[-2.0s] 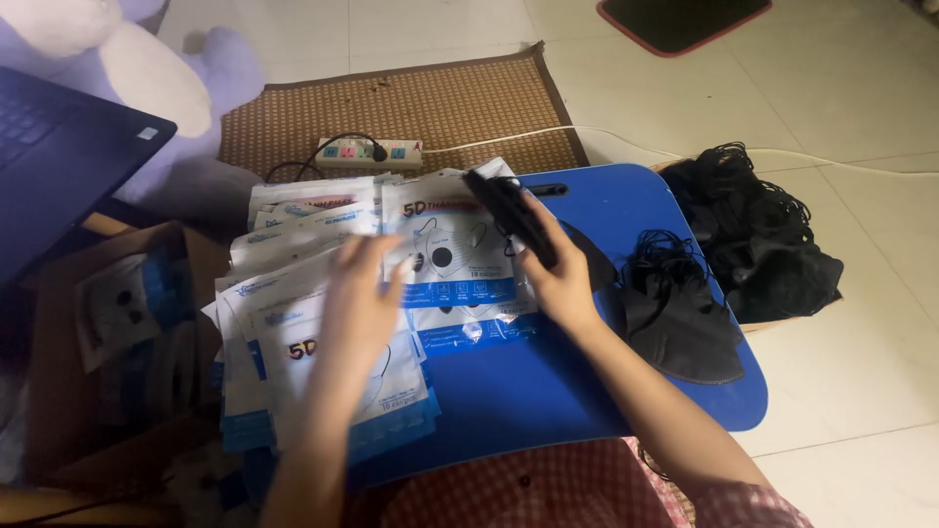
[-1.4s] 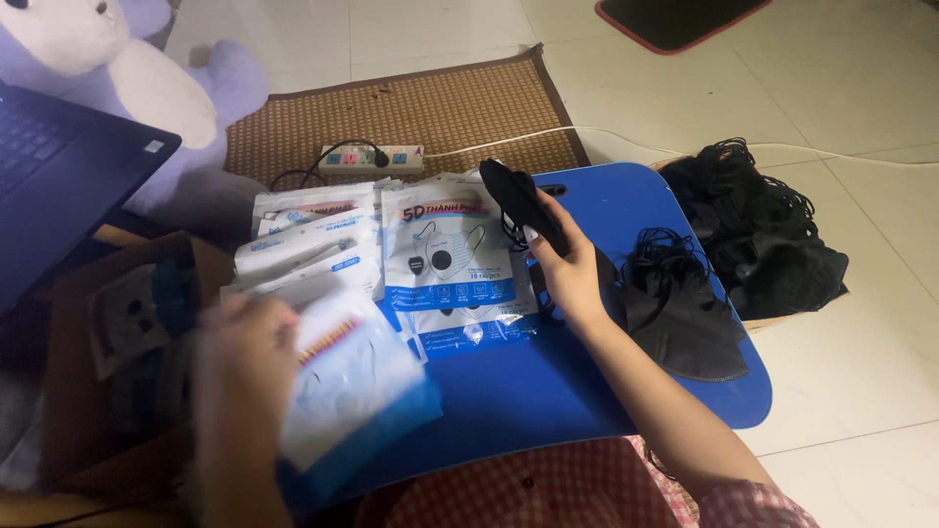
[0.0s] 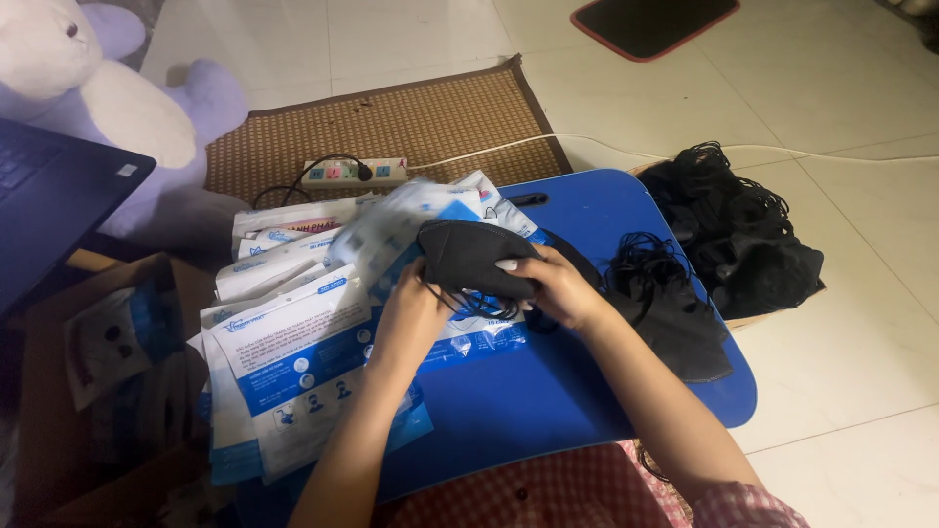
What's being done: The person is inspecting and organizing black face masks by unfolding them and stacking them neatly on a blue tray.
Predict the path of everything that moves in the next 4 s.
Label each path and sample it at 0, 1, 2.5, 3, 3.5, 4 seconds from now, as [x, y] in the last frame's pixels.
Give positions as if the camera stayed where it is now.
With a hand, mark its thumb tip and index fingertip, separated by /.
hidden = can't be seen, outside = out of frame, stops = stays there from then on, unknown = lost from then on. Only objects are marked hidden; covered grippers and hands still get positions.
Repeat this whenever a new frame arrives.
white and blue mask pouch: [399, 235] [380, 212] [456, 220] [459, 220] [459, 221] [418, 226]
left hand: [445, 293]/[448, 275] [437, 261]/[439, 243] [436, 288]/[446, 228] [466, 310]/[478, 242] [461, 274]/[477, 243] [354, 264]/[342, 244]
right hand: [510, 267]/[504, 271] [507, 260]/[510, 256] [506, 250]/[499, 236] [504, 243]/[498, 251] [501, 248]/[495, 240] [501, 238]/[538, 180]

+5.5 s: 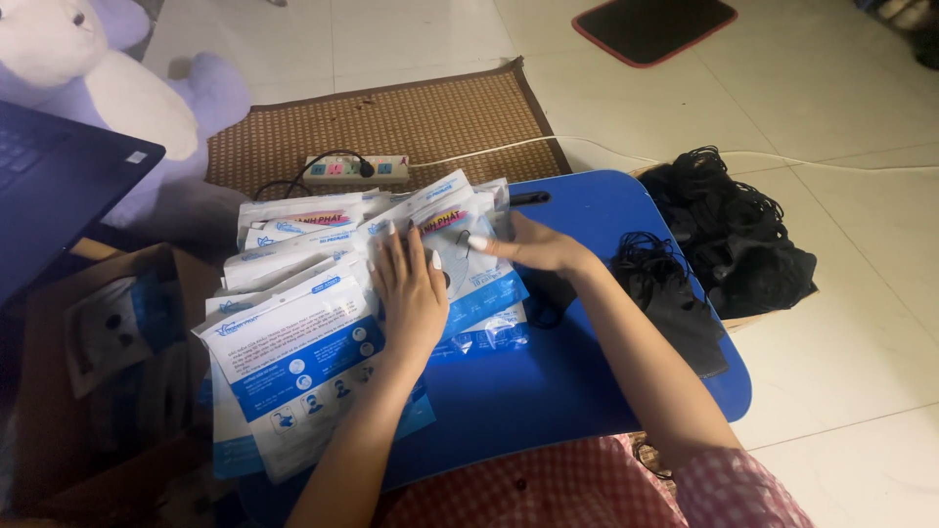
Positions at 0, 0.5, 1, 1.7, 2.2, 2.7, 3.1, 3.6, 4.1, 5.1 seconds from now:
white and blue mask pouch: [452, 257] [471, 254] [487, 244] [480, 233] hidden hidden hidden hidden hidden hidden
stack of filled mask pouches: [481, 308] [478, 299] [498, 293] [490, 311] hidden hidden hidden hidden hidden hidden
small stack of black masks: [549, 296] [549, 296] [549, 296] [549, 296] [549, 296] [549, 296] [508, 278] [485, 261] [449, 258] [426, 247]
pile of black masks with ear loops: [672, 301] [672, 301] [672, 301] [672, 301] [672, 301] [672, 301] [672, 301] [672, 301] [630, 288] [530, 235]
left hand: [432, 260]/[414, 227] [449, 254]/[420, 227] [474, 255]/[420, 223] [440, 242]/[422, 232] unknown
right hand: [466, 237]/[503, 223] [466, 259]/[497, 221] [526, 237]/[532, 202] [575, 215]/[555, 189] [646, 225]/[614, 192] [606, 240]/[602, 210] [522, 285]/[515, 246] [502, 250]/[508, 268] [591, 329]/[653, 272] [523, 293]/[522, 233]

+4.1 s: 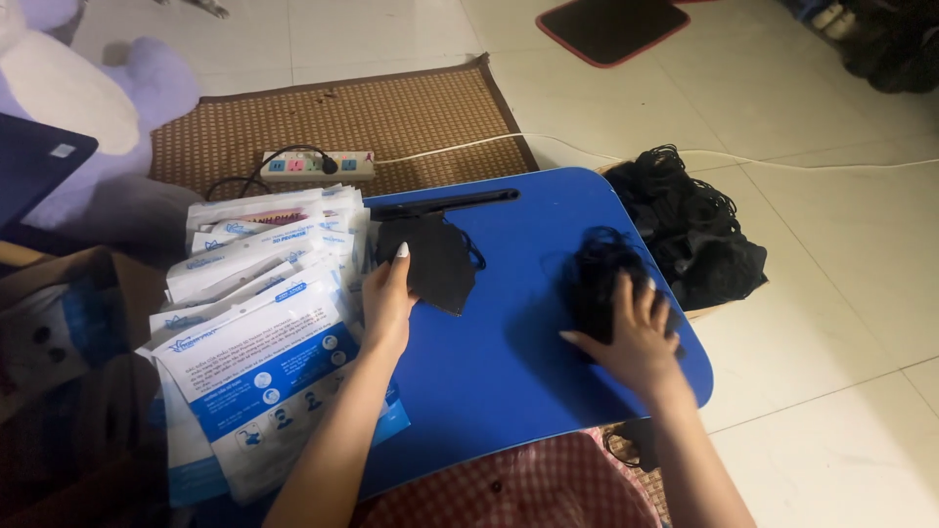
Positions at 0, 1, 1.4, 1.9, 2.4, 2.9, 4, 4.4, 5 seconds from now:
small stack of black masks: [428, 261] [403, 250] [415, 252] [420, 258] [420, 259] [420, 260] [422, 249] stops
pile of black masks with ear loops: [609, 289] [511, 237] [527, 233] stops
single black face mask: hidden hidden hidden [520, 205] [503, 203] [439, 245] hidden hidden hidden
single black face mask: hidden hidden hidden hidden hidden hidden [480, 198] [442, 236] hidden
left hand: [410, 242]/[416, 250] [378, 244]/[384, 233] [387, 245]/[395, 232] [383, 247]/[394, 236] [384, 247]/[396, 236] [397, 247]/[406, 235] [403, 246]/[415, 225] [417, 248]/[424, 222] [415, 247]/[421, 224]
right hand: [564, 328]/[622, 272] [497, 294]/[495, 234] [522, 235]/[522, 219] [539, 207]/[532, 201] [532, 211]/[534, 202] [475, 281]/[456, 269] [502, 246]/[498, 208] [459, 277]/[442, 237] [478, 255]/[471, 211]

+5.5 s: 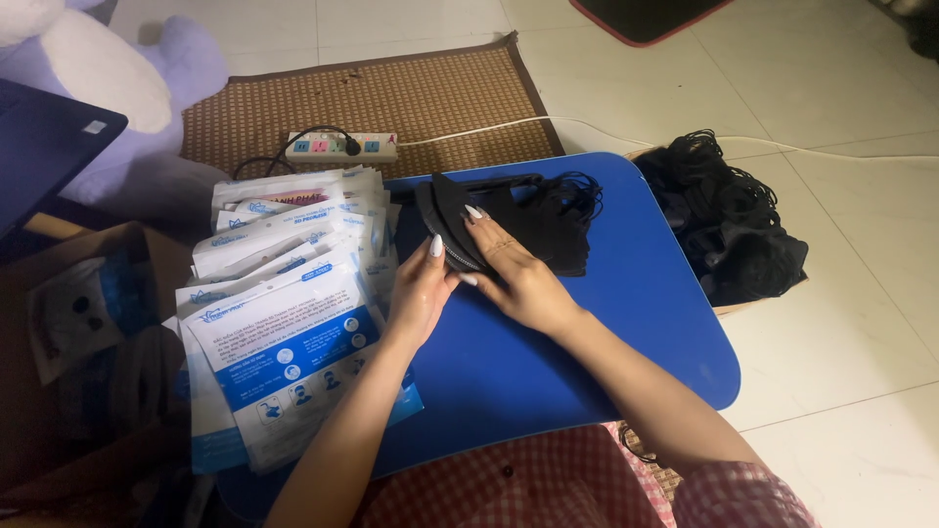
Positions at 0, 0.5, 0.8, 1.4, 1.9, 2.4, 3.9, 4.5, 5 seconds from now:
small stack of black masks: [448, 235] [446, 235] [439, 234] [418, 226] [411, 226] [434, 236] stops
left hand: [445, 242]/[450, 216] [431, 249]/[425, 233] [428, 245]/[435, 232] [386, 232]/[394, 213] [372, 230]/[393, 216] [417, 237]/[424, 216] [437, 250]/[444, 219] [433, 246]/[444, 222] [418, 238]/[422, 218]
right hand: [465, 273]/[465, 219] [505, 250]/[499, 206] [453, 291]/[439, 258] [492, 278]/[504, 216] [528, 225]/[522, 218] [514, 232]/[511, 205] [471, 269]/[464, 234] [478, 272]/[469, 245] [516, 280]/[522, 214]

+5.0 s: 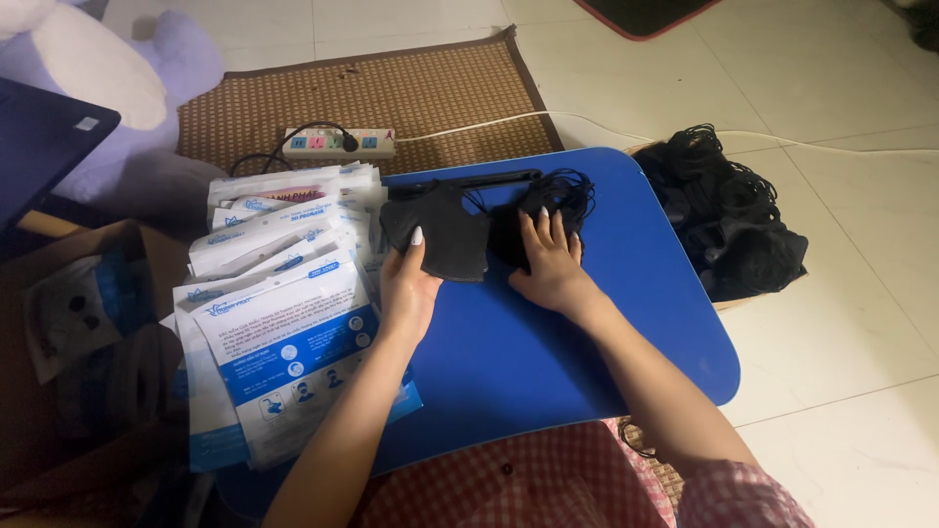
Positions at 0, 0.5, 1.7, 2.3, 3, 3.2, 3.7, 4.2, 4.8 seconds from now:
small stack of black masks: [437, 232] [431, 232] [435, 240] [435, 238] [408, 227] [413, 229] [417, 230] [426, 235] [433, 236]
pile of black masks with ear loops: [537, 220] [524, 212] [513, 215] stops
single black face mask: hidden hidden hidden hidden hidden hidden [508, 203] [529, 174] [448, 229]
left hand: [418, 235]/[422, 215] [412, 233]/[417, 217] [414, 237]/[422, 218] [409, 234]/[414, 207] [392, 236]/[389, 220] [398, 236]/[398, 223] [401, 235]/[401, 225] [407, 236]/[410, 220] [408, 231]/[429, 206]
right hand: [517, 277]/[522, 210] [504, 270]/[514, 219] [516, 230]/[510, 196] [494, 256]/[478, 224] [498, 265]/[516, 210] [503, 266]/[514, 221] [512, 245]/[514, 221] [569, 199]/[561, 179] [473, 279]/[455, 261]

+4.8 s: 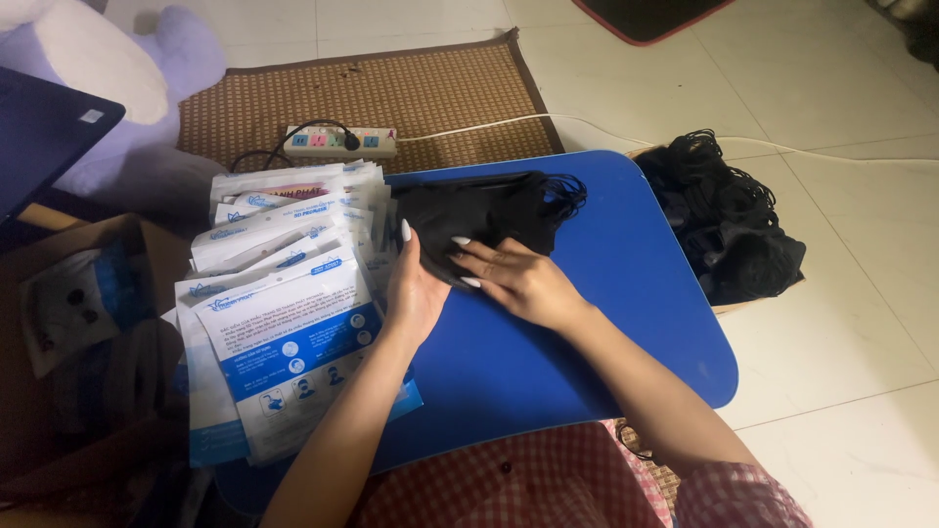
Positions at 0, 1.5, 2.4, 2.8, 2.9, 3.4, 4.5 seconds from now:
small stack of black masks: [437, 235] [420, 226] [424, 228] [423, 227] [424, 228] stops
single black face mask: hidden hidden hidden hidden hidden [514, 204] [567, 154]
left hand: [412, 229]/[433, 204] [401, 230]/[406, 220] stops
right hand: [477, 277]/[459, 259] [518, 266]/[515, 224] [518, 269]/[513, 236] [517, 272]/[517, 233] [519, 270]/[516, 231] [524, 255]/[516, 211] [583, 194]/[575, 184]

